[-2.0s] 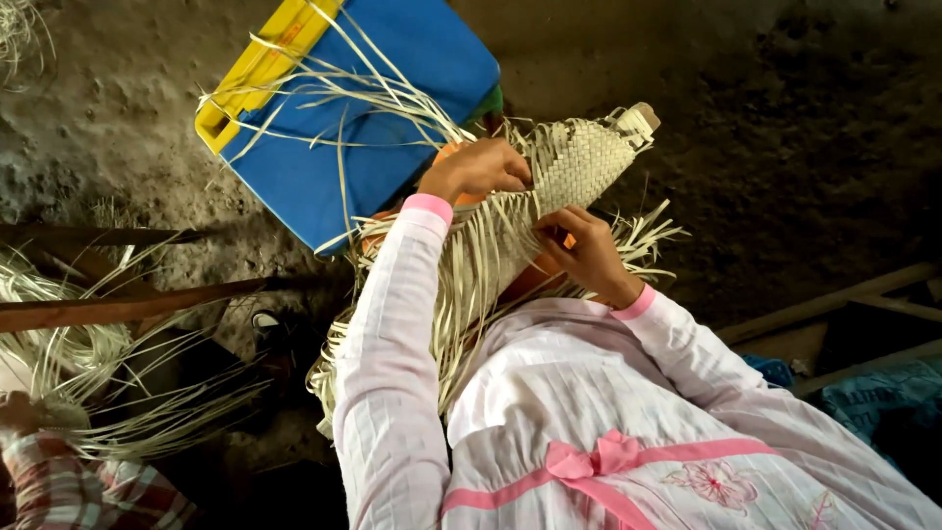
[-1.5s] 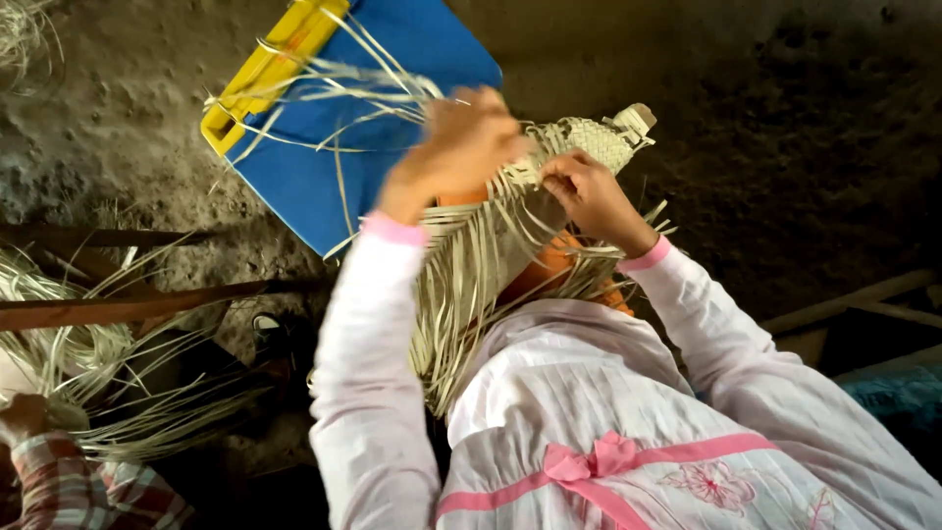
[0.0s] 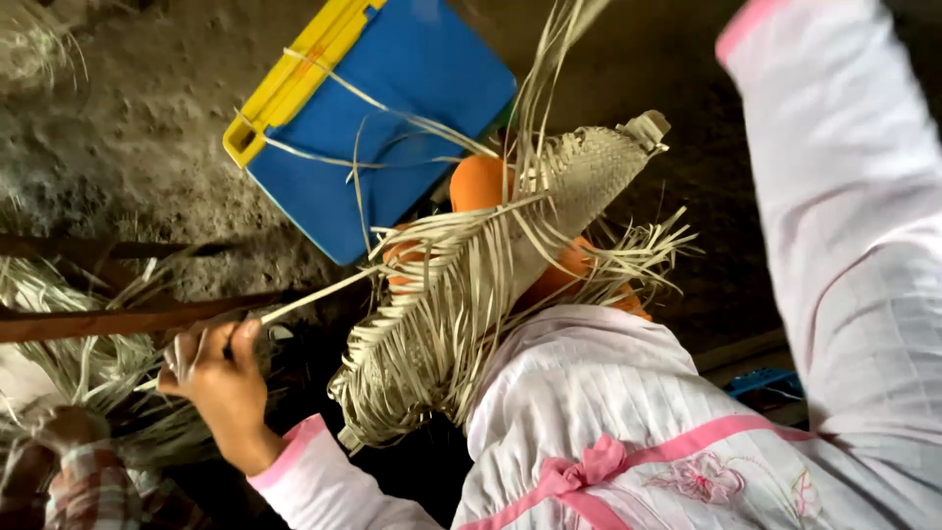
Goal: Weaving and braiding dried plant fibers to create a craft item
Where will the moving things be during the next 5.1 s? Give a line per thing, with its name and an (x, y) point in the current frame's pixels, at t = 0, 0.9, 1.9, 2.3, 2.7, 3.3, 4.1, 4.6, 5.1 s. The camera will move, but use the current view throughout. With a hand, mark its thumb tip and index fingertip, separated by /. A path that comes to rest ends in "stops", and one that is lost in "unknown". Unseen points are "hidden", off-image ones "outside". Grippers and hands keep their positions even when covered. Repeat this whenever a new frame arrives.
partly woven straw piece with loose fibers: (490, 258) (506, 262) (493, 267) (495, 265) (502, 263) (501, 266) (511, 264) (513, 268) (500, 285)
left hand: (255, 322)/(245, 334) (574, 203)/(566, 200) (183, 248)/(163, 242) (433, 210)/(437, 206) (454, 261)/(467, 260) (468, 266)/(486, 252) (477, 270)/(488, 255) (470, 213)/(478, 188) (578, 225)/(567, 222)
right hand: (666, 5)/(645, 1) (569, 194)/(565, 186) (548, 203)/(549, 200) (634, 167)/(645, 188) (580, 193)/(592, 190) (587, 195)/(568, 167) (597, 205)/(565, 172) (628, 182)/(639, 179) (575, 223)/(565, 218)

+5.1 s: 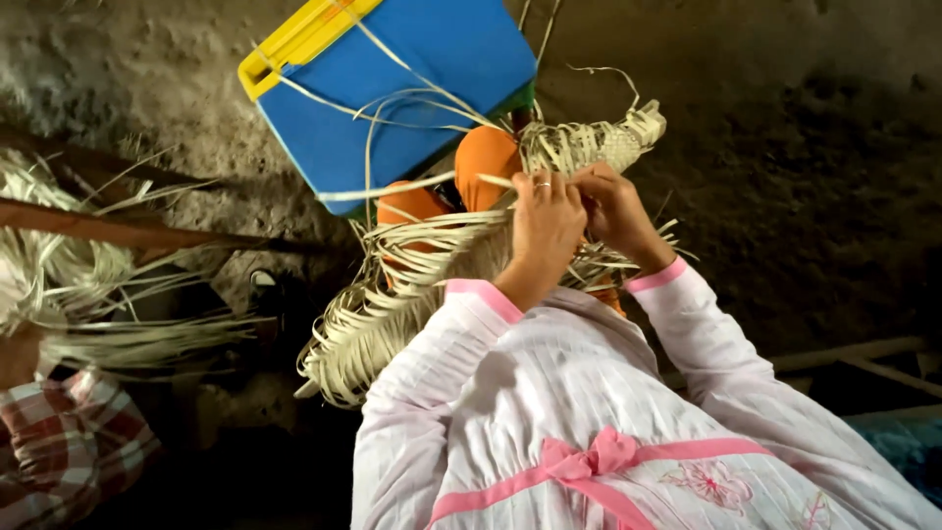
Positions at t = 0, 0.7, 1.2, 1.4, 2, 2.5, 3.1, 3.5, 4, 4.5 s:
partly woven straw piece with loose fibers: (486, 247) (492, 241) (497, 240) stops
left hand: (572, 198)/(562, 194) (247, 212)/(221, 228) (532, 201)/(514, 198) (524, 198)/(517, 200) (505, 196)/(511, 198) (501, 200)/(506, 200) (521, 194)/(516, 201) (521, 194)/(512, 199) (521, 208)/(522, 215) (529, 201)/(530, 203)
right hand: (570, 199)/(561, 190) (557, 193)/(555, 187) (600, 166)/(599, 156) (579, 168)/(577, 160) (521, 178)/(525, 174) (526, 194)/(527, 190) (530, 224)/(534, 222) (538, 211)/(542, 223) (556, 188)/(556, 201) (539, 181)/(546, 193)

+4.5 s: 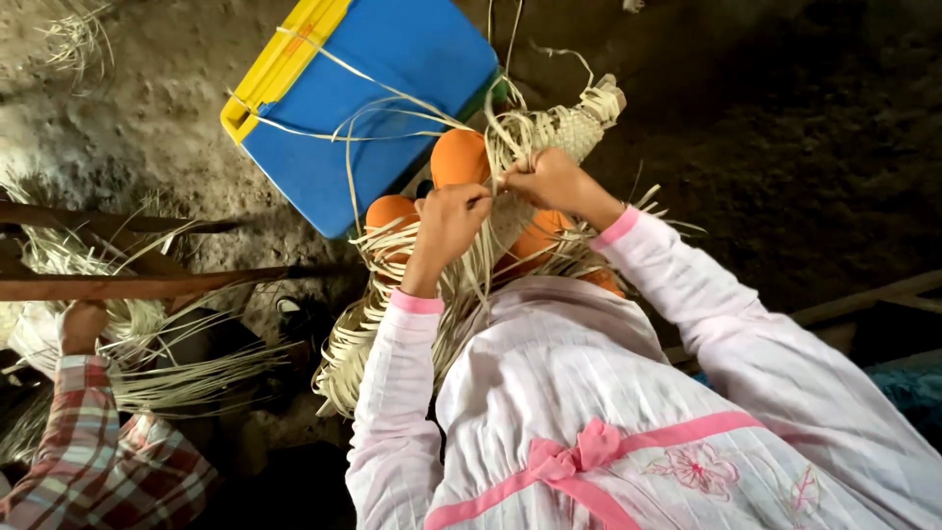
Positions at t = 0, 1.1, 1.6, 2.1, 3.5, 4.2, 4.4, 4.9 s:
right hand: (496, 181)/(507, 191) (523, 203)/(528, 196) (507, 219)/(508, 224) (521, 138)/(523, 145) (523, 203)/(525, 194) (503, 210)/(508, 216) (502, 210)/(506, 212) (513, 196)/(521, 201)

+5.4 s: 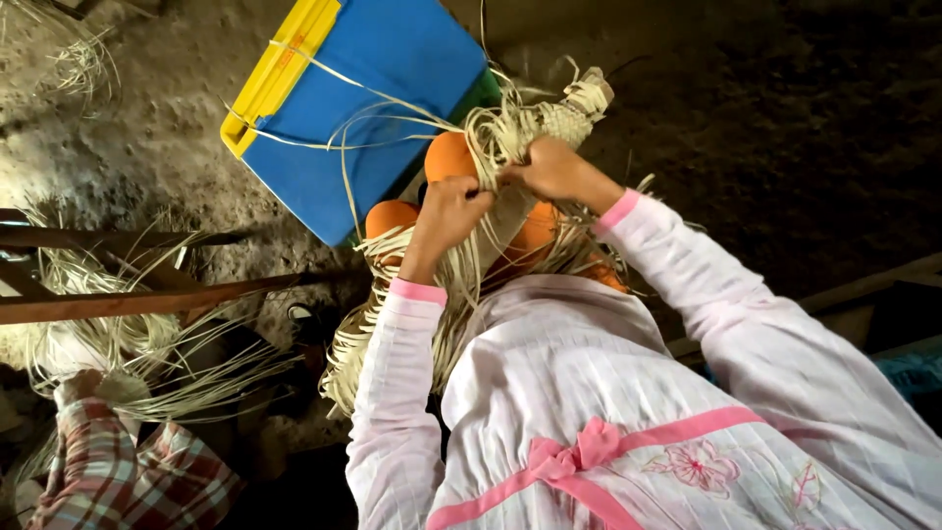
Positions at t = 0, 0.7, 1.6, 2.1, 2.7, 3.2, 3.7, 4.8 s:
left hand: (491, 197)/(473, 207) (500, 184)/(480, 201) (495, 187)/(482, 198) (498, 192)/(477, 197) (487, 187)/(466, 195) (505, 182)/(492, 186) (505, 182)/(505, 189) (501, 188)/(483, 188)
right hand: (497, 175)/(532, 195) (506, 213)/(514, 211) (497, 206)/(512, 220) (501, 166)/(526, 176) (517, 193)/(516, 178) (510, 204)/(513, 189) (504, 206)/(506, 214) (511, 169)/(536, 180)

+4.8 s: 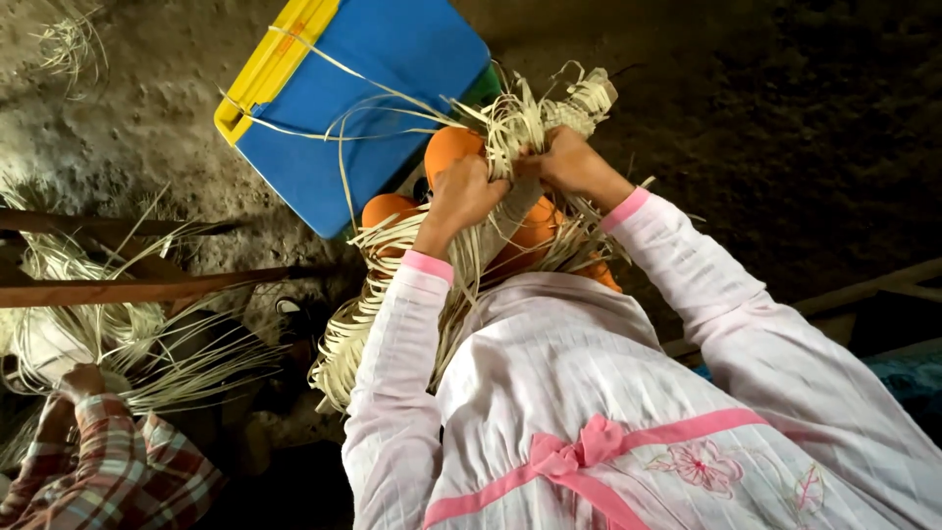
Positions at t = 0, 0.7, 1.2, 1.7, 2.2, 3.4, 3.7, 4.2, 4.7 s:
partly woven straw piece with loose fibers: (471, 234) (471, 233) (472, 233) (471, 235) (471, 235) (467, 238) (465, 241) (451, 251) (460, 241)
left hand: (505, 184)/(486, 184) (515, 175)/(498, 180) (514, 176)/(500, 181) (505, 188)/(494, 185) (509, 184)/(493, 181) (525, 173)/(503, 174) (516, 171)/(496, 177) (812, 298)/(830, 290) (561, 155)/(581, 149)
right hand: (515, 166)/(540, 177) (523, 201)/(528, 197) (521, 188)/(524, 195) (522, 136)/(530, 147) (517, 165)/(540, 174) (531, 184)/(534, 171) (533, 184)/(531, 174) (539, 172)/(546, 168) (543, 172)/(551, 187)

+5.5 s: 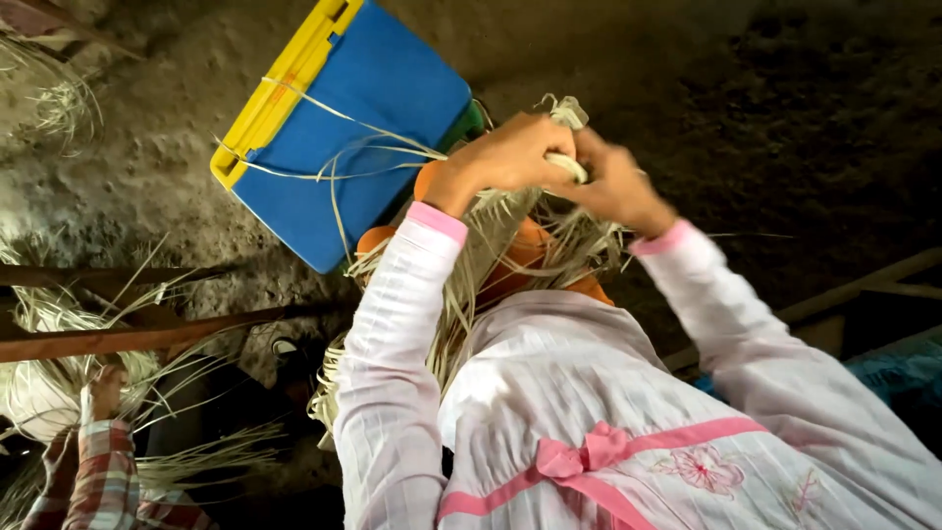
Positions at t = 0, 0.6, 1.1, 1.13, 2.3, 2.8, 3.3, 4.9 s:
left hand: (558, 174)/(557, 175) (511, 102)/(474, 37) (491, 113)/(508, 111) (453, 96)/(478, 90) (409, 7)/(422, 41) (441, 105)/(427, 98) (491, 178)/(494, 183) unknown
right hand: (552, 187)/(554, 153) (597, 194)/(610, 187) (602, 184)/(616, 190) (606, 191)/(620, 193) (589, 219)/(605, 236) (564, 241)/(564, 237) (510, 230)/(510, 224) (468, 171)/(493, 179)

